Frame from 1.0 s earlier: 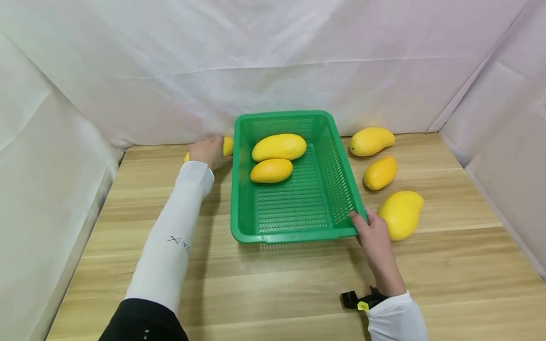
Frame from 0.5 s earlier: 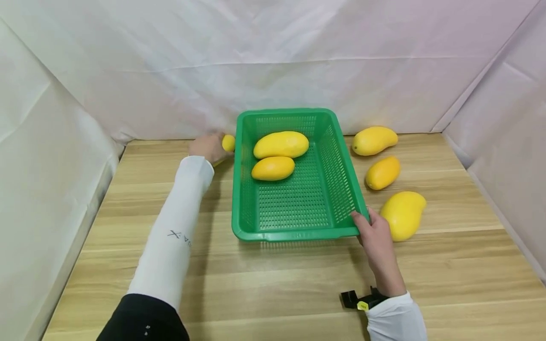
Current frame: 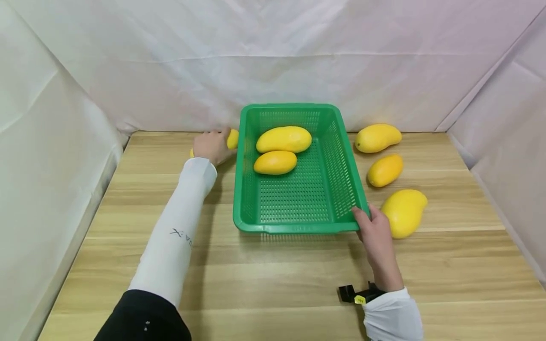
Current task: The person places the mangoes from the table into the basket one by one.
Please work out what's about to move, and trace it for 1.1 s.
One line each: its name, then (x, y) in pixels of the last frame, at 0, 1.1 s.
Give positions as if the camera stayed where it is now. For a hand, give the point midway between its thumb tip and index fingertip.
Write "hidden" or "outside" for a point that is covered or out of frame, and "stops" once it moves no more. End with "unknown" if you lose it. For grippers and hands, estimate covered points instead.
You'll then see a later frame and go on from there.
large long yellow mango: (215, 145) (213, 112)
left hand: (234, 139) (235, 109)

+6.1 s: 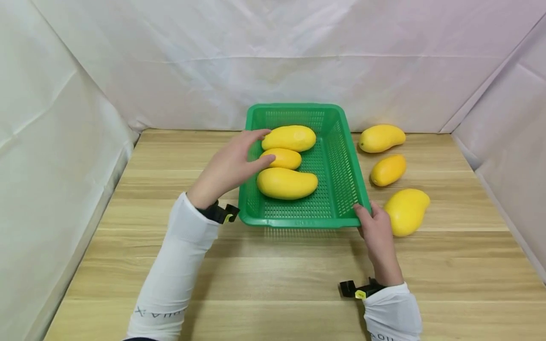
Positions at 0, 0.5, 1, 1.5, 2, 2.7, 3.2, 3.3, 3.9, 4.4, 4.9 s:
left hand: (274, 144) (248, 151) (237, 172) (246, 188) stops
right hand: (356, 202) (356, 203) (356, 201) (355, 203) (354, 201) (416, 196) (412, 199) (406, 199) stops

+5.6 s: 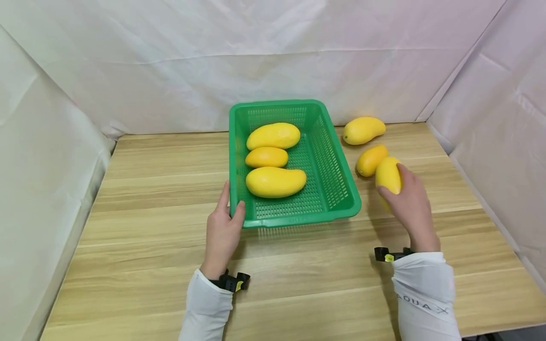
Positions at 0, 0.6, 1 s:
plump yellow mango: (390, 181) (373, 145) (353, 128)
right hand: (393, 173) (376, 137) (353, 122)

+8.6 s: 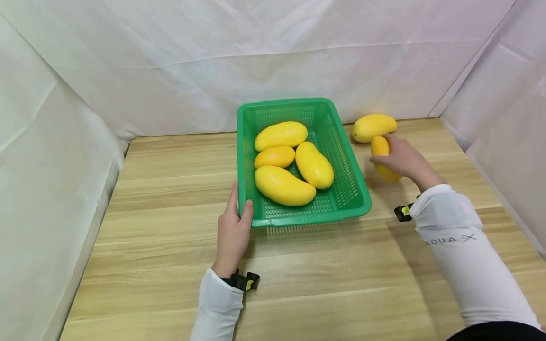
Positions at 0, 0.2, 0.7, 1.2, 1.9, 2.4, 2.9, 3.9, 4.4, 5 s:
small orange-yellow mango: (386, 158) (385, 149) (353, 135) (310, 169) (311, 198) (317, 199) stops
right hand: (378, 145) (377, 134) (347, 130) (306, 169) (305, 200) (310, 199) (311, 203) (308, 202) (308, 201) (311, 190)

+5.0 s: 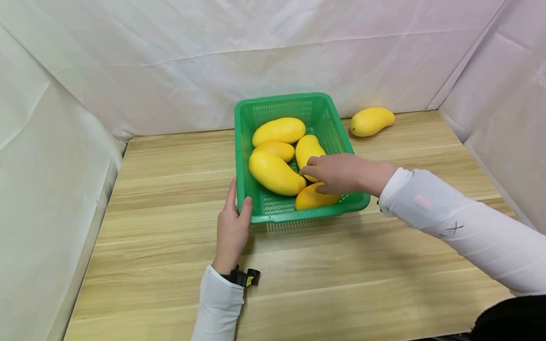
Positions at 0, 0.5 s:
right hand: (310, 185) (320, 151)

